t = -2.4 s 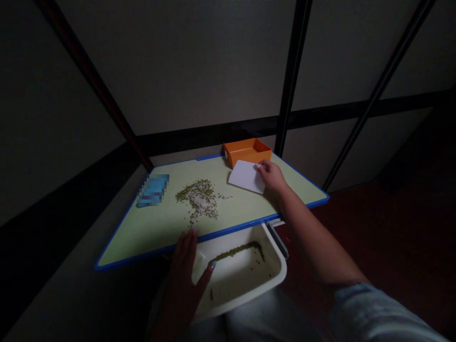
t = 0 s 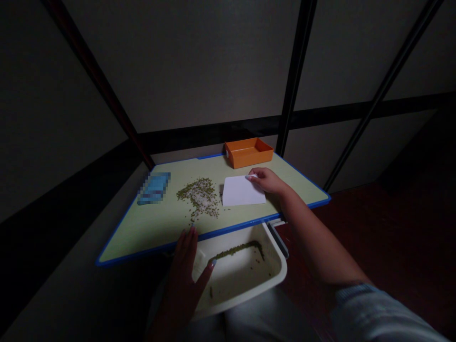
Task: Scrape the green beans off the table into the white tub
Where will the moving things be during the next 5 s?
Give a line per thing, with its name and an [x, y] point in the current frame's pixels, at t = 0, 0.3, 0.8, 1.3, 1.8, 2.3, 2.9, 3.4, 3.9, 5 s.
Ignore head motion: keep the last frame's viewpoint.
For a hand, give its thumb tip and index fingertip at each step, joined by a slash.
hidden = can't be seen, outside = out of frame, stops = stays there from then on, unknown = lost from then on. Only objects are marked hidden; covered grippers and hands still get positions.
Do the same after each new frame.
white plastic scraper card: [243, 191] [242, 193] [245, 188] [243, 191] [243, 189] [242, 188] [247, 174] [239, 185] [245, 180] [250, 169]
right hand: [245, 178]/[250, 181] [244, 181]/[250, 182] [249, 174]/[255, 178] [245, 179]/[253, 182] [248, 177]/[253, 180] [249, 176]/[253, 179] [259, 164]/[262, 170] [247, 174]/[253, 178] [254, 171]/[256, 174] [264, 160]/[263, 165]

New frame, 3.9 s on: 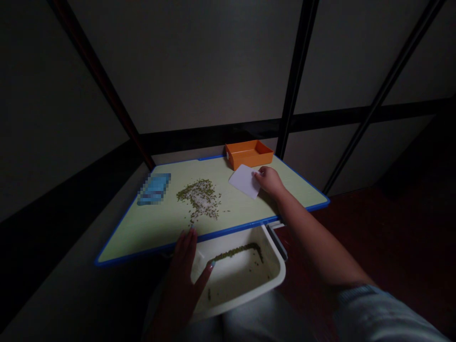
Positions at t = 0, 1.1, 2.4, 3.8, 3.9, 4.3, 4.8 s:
white plastic scraper card: [245, 181] [250, 171] [234, 191] [243, 192] stops
right hand: [254, 173]/[256, 177] [264, 162]/[263, 167] [237, 177]/[236, 179] [245, 175]/[248, 179] stops

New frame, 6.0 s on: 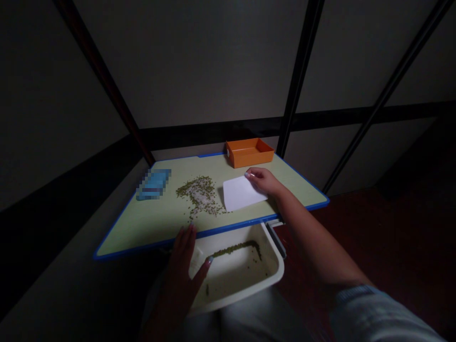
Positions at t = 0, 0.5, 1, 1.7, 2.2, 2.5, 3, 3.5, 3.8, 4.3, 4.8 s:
white plastic scraper card: [242, 193] [244, 193] [241, 196] [245, 185] [247, 184] [244, 185] [246, 188] [245, 189] [247, 186] [245, 189] [244, 189]
right hand: [244, 176]/[248, 180] [245, 175]/[249, 180] [242, 178]/[245, 182] [249, 169]/[253, 175] [251, 169]/[254, 174] [247, 172]/[250, 176] [248, 172]/[251, 177] [248, 173]/[250, 178] [250, 171]/[252, 176] [247, 172]/[251, 177] [246, 174]/[249, 178]

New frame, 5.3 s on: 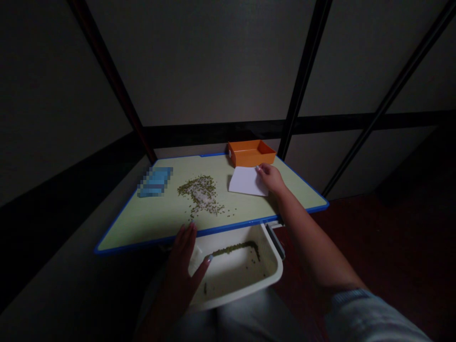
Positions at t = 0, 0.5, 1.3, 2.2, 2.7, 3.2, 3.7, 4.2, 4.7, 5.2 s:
white plastic scraper card: [249, 181] [249, 186] [247, 194] [244, 196] [246, 192] [245, 192] [244, 193] stops
right hand: [255, 167]/[257, 173] [254, 171]/[258, 177] [248, 176]/[254, 182] [245, 178]/[250, 184] [248, 176]/[252, 181] [247, 176]/[252, 181] [246, 176]/[250, 182] stops

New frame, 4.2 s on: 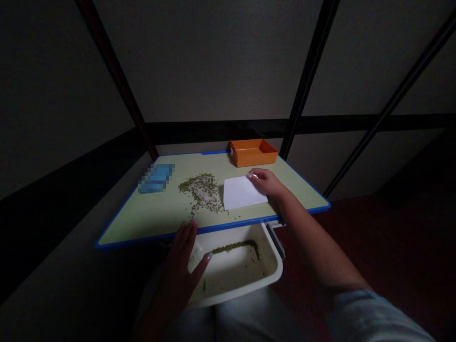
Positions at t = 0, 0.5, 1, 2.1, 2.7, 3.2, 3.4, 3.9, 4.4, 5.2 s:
white plastic scraper card: [244, 192] [243, 192] [243, 194] [242, 195] [241, 198] [240, 203] [240, 205] [240, 205] [240, 191] [245, 195]
right hand: [246, 176]/[249, 181] [246, 176]/[249, 181] [245, 178]/[248, 182] [245, 180]/[248, 183] [244, 181]/[247, 185] [243, 191]/[246, 192] [242, 192]/[246, 193] [242, 191]/[246, 194] [247, 177]/[250, 182] [247, 179]/[253, 184]

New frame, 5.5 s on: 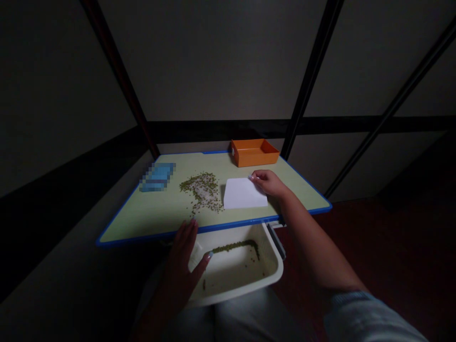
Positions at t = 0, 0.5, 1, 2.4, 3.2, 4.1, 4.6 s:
white plastic scraper card: [245, 193] [246, 190] [247, 185] [252, 185] [251, 188] stops
right hand: [247, 178]/[254, 184] [250, 176]/[255, 182] [255, 169]/[261, 177] [257, 169]/[263, 177] [254, 170]/[261, 178] stops

